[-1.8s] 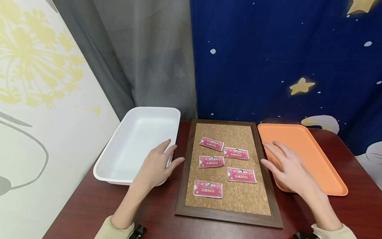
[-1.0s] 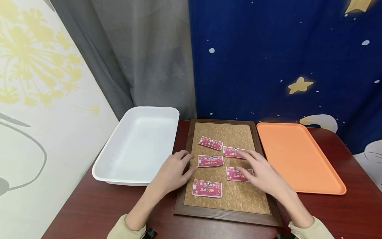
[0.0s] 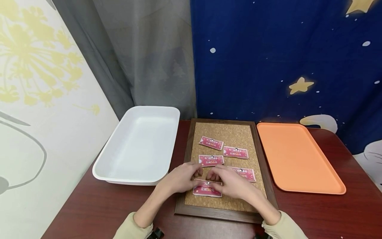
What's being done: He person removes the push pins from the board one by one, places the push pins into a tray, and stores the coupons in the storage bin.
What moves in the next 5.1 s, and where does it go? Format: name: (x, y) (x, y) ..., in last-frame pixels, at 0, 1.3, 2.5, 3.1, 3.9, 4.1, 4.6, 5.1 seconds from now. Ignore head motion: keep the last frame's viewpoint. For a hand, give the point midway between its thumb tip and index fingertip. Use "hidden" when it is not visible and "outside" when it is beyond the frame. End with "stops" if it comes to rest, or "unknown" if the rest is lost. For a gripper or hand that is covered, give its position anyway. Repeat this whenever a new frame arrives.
pink coupon: (207, 189) (207, 188) (207, 187) (206, 188) (204, 173) (201, 168) (188, 154) (171, 144)
silver push pin: (208, 182) (206, 181) (207, 181) (208, 178) (231, 158) (237, 158) (252, 151) (269, 150)
left hand: (199, 180) (195, 183) (194, 183) (194, 182) (190, 170) (187, 165) (173, 154) (156, 147)
right hand: (206, 183) (204, 184) (206, 185) (207, 181) (230, 161) (237, 160) (252, 154) (268, 152)

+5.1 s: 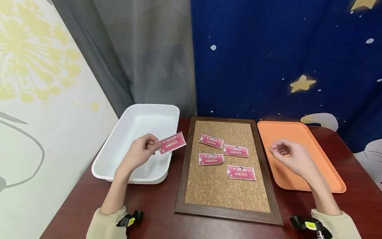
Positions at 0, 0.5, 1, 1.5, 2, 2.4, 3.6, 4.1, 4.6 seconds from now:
pink coupon: (171, 143) (159, 139) (150, 142) (145, 147) (146, 150) (146, 150) hidden (145, 151) (145, 151)
silver push pin: (270, 149) (285, 150) (295, 155) (304, 160) (306, 161) (307, 161) hidden hidden (306, 161)
left hand: (156, 146) (145, 144) (136, 146) (131, 153) (130, 155) (129, 155) (153, 144) (172, 149) (193, 154)
right hand: (269, 151) (284, 151) (294, 156) (304, 161) (307, 162) (307, 163) (294, 153) (283, 152) (262, 155)

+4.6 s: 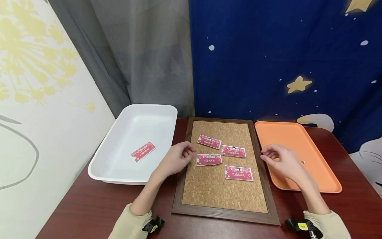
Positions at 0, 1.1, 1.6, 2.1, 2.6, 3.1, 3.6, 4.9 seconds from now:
pink coupon: (239, 173) (239, 173) (239, 173) (238, 174) (238, 173) (239, 173) (239, 172) (228, 162)
silver push pin: (239, 169) (239, 169) (239, 168) (238, 168) (238, 168) (238, 168) (239, 168) (260, 155)
left hand: (190, 154) (222, 167) (224, 169) (225, 169) (226, 169) (226, 169) (225, 168) (214, 157)
right hand: (259, 155) (235, 171) (236, 170) (235, 171) (235, 171) (236, 171) (237, 171) (259, 156)

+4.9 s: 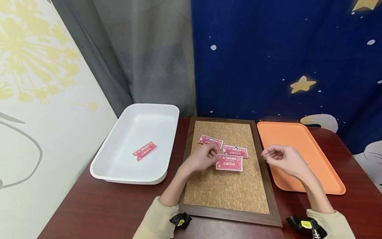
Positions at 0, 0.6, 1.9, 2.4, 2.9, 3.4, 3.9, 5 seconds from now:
pink coupon: (229, 163) (205, 151) (154, 142) (144, 144) (142, 148) stops
silver push pin: (263, 155) (271, 153) (308, 156) (313, 162) (313, 166) (313, 167) (313, 167) hidden
left hand: (216, 158) (191, 148) (140, 143) (131, 145) (128, 150) (127, 152) (124, 150) (146, 144)
right hand: (262, 156) (270, 154) (307, 157) (313, 163) (315, 165) (314, 166) (315, 165) (297, 154)

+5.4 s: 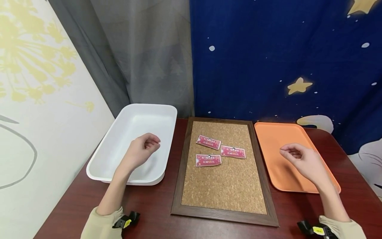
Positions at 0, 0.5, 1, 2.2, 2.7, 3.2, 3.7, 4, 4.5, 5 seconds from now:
left hand: (155, 144) (171, 146) (184, 145) (198, 152) (197, 156) stops
right hand: (279, 151) (264, 149) (250, 147) (212, 154) (208, 158) stops

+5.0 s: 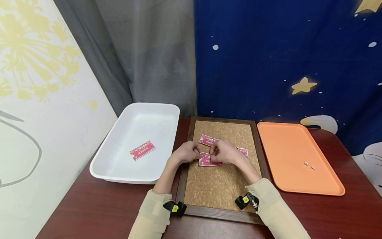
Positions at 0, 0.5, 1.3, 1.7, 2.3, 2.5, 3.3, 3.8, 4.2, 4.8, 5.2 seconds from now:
pink coupon: (211, 159) (210, 159) (207, 155) (203, 153) (192, 144) (185, 141) (163, 142) (152, 144) (147, 148) (146, 150) (146, 152)
silver push pin: (211, 155) (212, 154) (233, 148) (242, 147) (256, 147) (263, 148) (290, 151) (299, 158) (300, 163) stops
left hand: (198, 156) (198, 156) (193, 150) (190, 148) (177, 143) (169, 141) (148, 142) (138, 145) (133, 148) (130, 151) (129, 152)
right hand: (209, 157) (210, 156) (231, 150) (239, 148) (254, 149) (261, 150) (288, 152) (296, 159) (299, 163) (299, 166) (300, 166)

